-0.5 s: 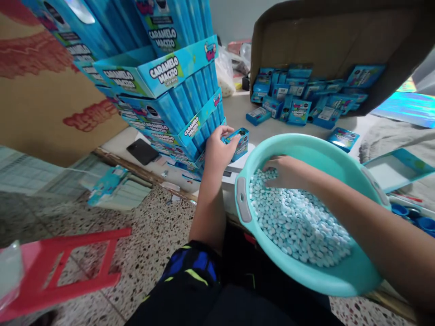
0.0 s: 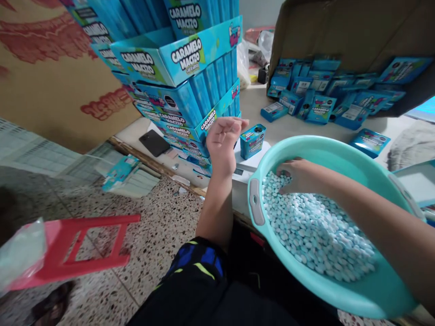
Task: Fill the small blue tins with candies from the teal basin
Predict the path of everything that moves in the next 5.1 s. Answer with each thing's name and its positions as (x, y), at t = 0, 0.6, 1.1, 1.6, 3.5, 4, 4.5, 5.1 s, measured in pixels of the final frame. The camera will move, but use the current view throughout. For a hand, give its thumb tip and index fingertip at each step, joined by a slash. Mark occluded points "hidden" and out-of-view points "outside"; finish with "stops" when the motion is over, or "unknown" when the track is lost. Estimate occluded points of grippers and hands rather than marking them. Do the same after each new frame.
small blue candy tin: (252, 141) (252, 141) (252, 127) (308, 161) (244, 137) (244, 137) (244, 137) (252, 110)
left hand: (233, 120)/(240, 126) (292, 171)/(289, 172) (260, 134)/(251, 108) (296, 161)/(324, 149) (328, 231)/(322, 235) (314, 217)/(313, 218) (291, 180)/(297, 181) (283, 130)/(267, 90)
right hand: (280, 192)/(278, 178) (282, 189)/(281, 182) (282, 205)/(281, 198) (318, 140)/(309, 144) (285, 199)/(297, 222) unknown

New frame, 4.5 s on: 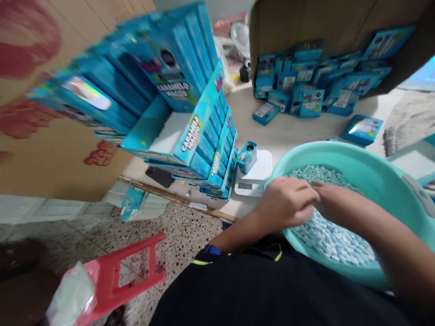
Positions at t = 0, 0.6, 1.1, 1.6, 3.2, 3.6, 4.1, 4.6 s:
small blue candy tin: (247, 158) (263, 167) (169, 66) (158, 83) stops
small blue candy tin: (363, 128) (363, 128) (363, 128) (369, 119) (304, 169) (302, 166) (323, 193) (313, 188)
left hand: (303, 196)/(308, 195) (295, 186)/(273, 151) (201, 95)/(186, 43) (303, 202)/(335, 187) (318, 180)/(318, 158) (312, 176)/(314, 155) (327, 206)/(345, 186) (330, 200)/(344, 181)
right hand: (308, 201)/(306, 203) (371, 203)/(365, 194) (343, 198)/(345, 175) (387, 127)/(382, 111) (290, 223)/(290, 203) (312, 212)/(307, 201) (350, 183)/(362, 178) (377, 180)/(368, 175)

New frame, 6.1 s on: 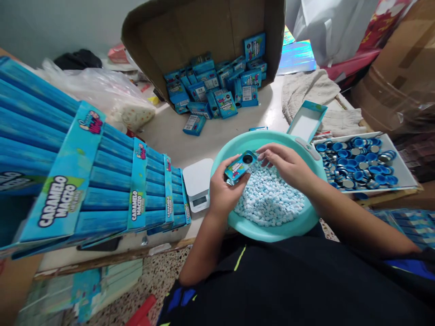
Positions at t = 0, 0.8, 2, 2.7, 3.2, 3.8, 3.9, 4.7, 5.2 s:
small blue candy tin: (239, 168) (235, 165) (250, 181) (240, 173) (244, 174) (244, 174) (243, 174) (221, 165) (225, 168)
left hand: (250, 175)/(239, 157) (247, 173)/(236, 156) (258, 188)/(257, 170) (252, 178)/(243, 160) (253, 179)/(249, 169) (253, 181)/(248, 173) (253, 181)/(248, 173) (233, 170)/(217, 168) (234, 171)/(221, 168)
right hand: (261, 155)/(252, 159) (244, 227)/(240, 201) (253, 168)/(263, 162) (253, 161)/(251, 158) (250, 169)/(249, 157) (251, 163)/(249, 154) (252, 159)/(248, 155) (244, 182)/(240, 172) (243, 221)/(240, 210)

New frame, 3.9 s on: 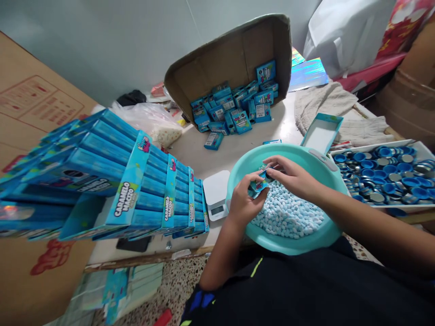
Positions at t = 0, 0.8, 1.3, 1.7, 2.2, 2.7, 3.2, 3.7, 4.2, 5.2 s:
small blue candy tin: (258, 183) (239, 174) (242, 177) (247, 178) (258, 179) (267, 184) (269, 189) (267, 189) (263, 190) (259, 185)
left hand: (268, 190)/(263, 182) (249, 179)/(234, 177) (250, 180)/(238, 177) (254, 182)/(244, 178) (262, 188)/(251, 164) (273, 194)/(271, 169) (274, 196)/(274, 176) (272, 196)/(272, 180) (272, 194)/(274, 180) (268, 191)/(261, 184)
right hand: (266, 169)/(262, 165) (259, 191)/(256, 181) (260, 230)/(256, 219) (264, 233)/(268, 227) (273, 155)/(274, 161) (272, 154)/(275, 160) (273, 162)/(274, 175) (280, 156)/(282, 168) (282, 150)/(274, 163) (265, 170)/(265, 167)

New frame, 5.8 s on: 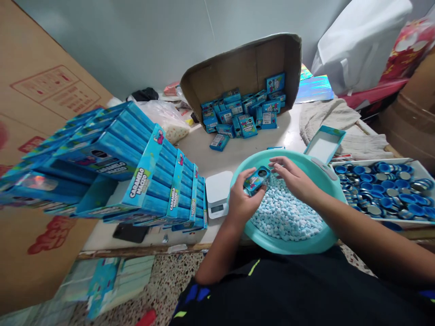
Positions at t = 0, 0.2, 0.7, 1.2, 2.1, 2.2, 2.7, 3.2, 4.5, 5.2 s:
small blue candy tin: (256, 181) (230, 178) (212, 182) (214, 186) (215, 183) (211, 182) (213, 183) (251, 178) (247, 180) (246, 178)
left hand: (264, 186)/(255, 170) (236, 181)/(224, 170) (218, 183)/(210, 175) (285, 231)/(287, 237) (226, 188)/(217, 173) (222, 190)/(213, 173) (219, 186)/(202, 170) (246, 177)/(236, 163) (244, 176)/(244, 169) (249, 181)/(242, 169)
right hand: (273, 164)/(268, 164) (264, 182)/(262, 181) (279, 227)/(272, 216) (279, 215)/(275, 216) (268, 218)/(265, 207) (266, 228)/(263, 213) (263, 241)/(265, 233) (267, 238)/(271, 234) (282, 246)/(264, 225) (256, 209)/(257, 215)

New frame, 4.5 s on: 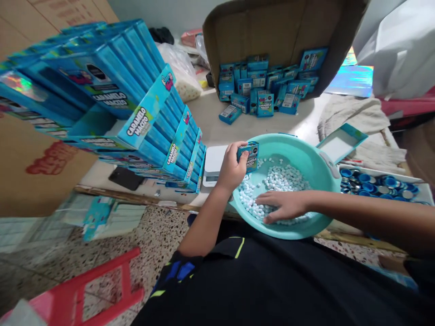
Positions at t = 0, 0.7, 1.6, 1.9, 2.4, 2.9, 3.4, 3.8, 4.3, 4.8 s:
small blue candy tin: (248, 156) (247, 154) (263, 168) (261, 167) (261, 168) (253, 161) (256, 156) (255, 160) stops
left hand: (246, 151)/(248, 144) (250, 158)/(247, 143) (263, 180)/(269, 153) (264, 179)/(268, 151) (266, 181)/(269, 150) (260, 170)/(255, 141) (257, 165)/(252, 142) (259, 169)/(257, 146) stops
right hand: (264, 223)/(252, 203) (249, 186)/(248, 192) (287, 134)/(284, 140) (292, 135)/(287, 141) (289, 140)/(284, 148) (262, 163)/(257, 159) (273, 159)/(270, 154) (267, 164)/(258, 162) (271, 161)/(273, 162) (265, 162)/(258, 161)

